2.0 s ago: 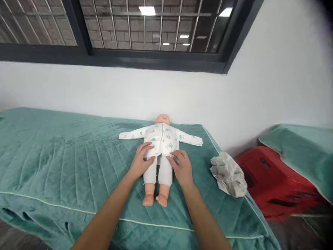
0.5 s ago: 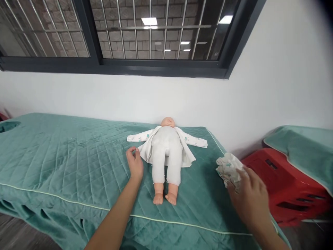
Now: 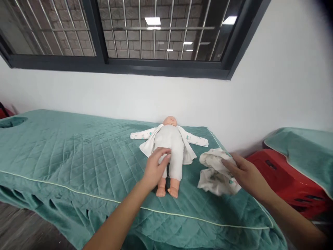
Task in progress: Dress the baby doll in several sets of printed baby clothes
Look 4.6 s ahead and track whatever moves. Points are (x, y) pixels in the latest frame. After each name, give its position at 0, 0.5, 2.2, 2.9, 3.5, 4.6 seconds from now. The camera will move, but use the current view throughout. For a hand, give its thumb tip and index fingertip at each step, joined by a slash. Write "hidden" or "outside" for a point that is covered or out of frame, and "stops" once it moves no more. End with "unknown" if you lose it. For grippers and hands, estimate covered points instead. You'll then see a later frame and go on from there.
white printed baby pants: (217, 172) (187, 154) (172, 178) (163, 190) (175, 178) (170, 193)
left hand: (168, 154)/(171, 151) (182, 145)/(182, 138) (182, 145)/(181, 153) (175, 172)/(179, 164) (175, 168)/(179, 161) unknown
right hand: (223, 160)/(223, 162) (197, 119)/(193, 106) (193, 121)/(191, 133) (180, 137)/(172, 135) (187, 148)/(178, 140) (187, 189)/(183, 182)

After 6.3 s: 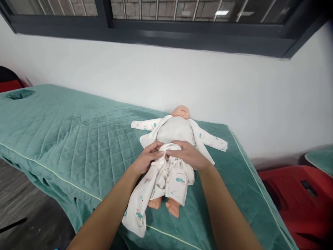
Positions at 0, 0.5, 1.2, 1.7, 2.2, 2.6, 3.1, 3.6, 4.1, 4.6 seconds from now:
white printed baby pants: (161, 177) (162, 175) (160, 174) (161, 176) (162, 175) (164, 174) (159, 178) (170, 176) (169, 183) (163, 200)
left hand: (166, 153)/(167, 149) (163, 151)/(164, 151) (166, 155)/(160, 153) (167, 161)/(162, 151) (166, 150)/(161, 151) (164, 164)/(168, 152) (162, 147)/(159, 150) (166, 162)/(167, 154) (159, 165)/(159, 166) (152, 211)/(157, 202)
right hand: (168, 152)/(167, 154) (176, 147)/(179, 153) (171, 148)/(171, 147) (173, 150)/(175, 150) (168, 149)/(171, 149) (175, 146)/(176, 144) (163, 166)/(157, 156) (169, 151)/(172, 151) (162, 168)/(165, 164) (166, 175)/(164, 176)

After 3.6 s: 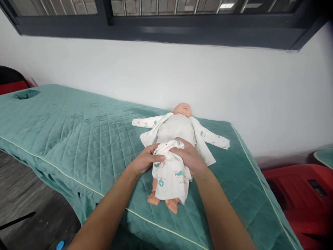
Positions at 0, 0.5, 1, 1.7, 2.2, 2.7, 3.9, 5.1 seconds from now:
white printed baby pants: (170, 172) (168, 179) (163, 196) (161, 199) (162, 186) (161, 178) (163, 179) (169, 171)
left hand: (166, 158)/(167, 151) (158, 161)/(158, 162) (151, 206)/(156, 198) (149, 206)/(147, 205) (146, 164)/(147, 164) (156, 144)/(157, 140) (147, 167)/(148, 164) (167, 147)/(167, 149)
right hand: (169, 148)/(172, 148) (162, 165)/(165, 161) (166, 172)/(164, 172) (165, 178)/(168, 178) (164, 180)/(164, 172) (165, 170)/(166, 167) (166, 166)/(165, 160) (175, 151)/(174, 148)

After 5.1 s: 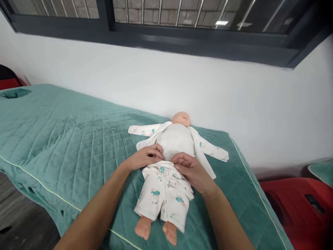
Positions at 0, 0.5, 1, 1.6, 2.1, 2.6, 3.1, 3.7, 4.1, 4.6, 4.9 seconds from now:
white printed baby pants: (165, 189) (164, 192) (165, 193) (168, 188) (169, 180) (169, 180) (170, 180) (170, 180) (169, 178) stops
left hand: (164, 160)/(164, 162) (159, 175)/(160, 171) (160, 172)/(158, 169) (164, 164)/(164, 164) (150, 145)/(151, 145) (165, 143)/(161, 150) (161, 144)/(157, 148) (159, 143)/(155, 144) (154, 137)/(151, 141) (157, 147)/(157, 146) (160, 150)/(164, 146)
right hand: (173, 166)/(172, 162) (170, 172)/(170, 168) (181, 183)/(177, 172) (177, 163)/(176, 158) (198, 160)/(195, 153) (198, 153)/(201, 150) (195, 154)/(196, 153) (194, 154)/(195, 156) (194, 154)/(195, 154) (189, 159)/(190, 152) (189, 159)/(189, 150)

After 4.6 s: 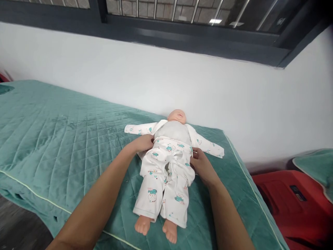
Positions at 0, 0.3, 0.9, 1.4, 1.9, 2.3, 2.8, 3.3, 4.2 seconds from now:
left hand: (155, 146)/(155, 145) (159, 148)/(162, 145) (159, 146)/(164, 142) (156, 135)/(158, 135) (169, 142)/(170, 141) (169, 132)/(167, 136) (171, 136)/(168, 136) (167, 129)/(165, 131) (160, 135)/(157, 139)
right hand: (187, 157)/(188, 150) (188, 157)/(187, 148) (191, 155)/(189, 149) (193, 149)/(194, 148) (188, 148)/(188, 146) (186, 141)/(186, 145) (181, 140)/(186, 144) (189, 132)/(190, 135) (191, 145)/(191, 149)

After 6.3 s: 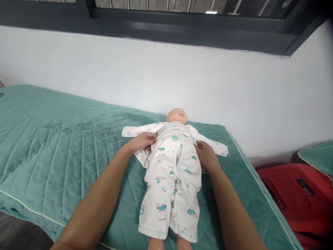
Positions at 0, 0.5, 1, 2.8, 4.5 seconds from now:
left hand: (158, 141)/(158, 144) (156, 136)/(158, 137) (160, 143)/(165, 139) (166, 134)/(171, 135) unknown
right hand: (193, 144)/(191, 144) (193, 146)/(192, 148) (188, 147)/(184, 145) (188, 149)/(184, 141) (185, 148)/(182, 145)

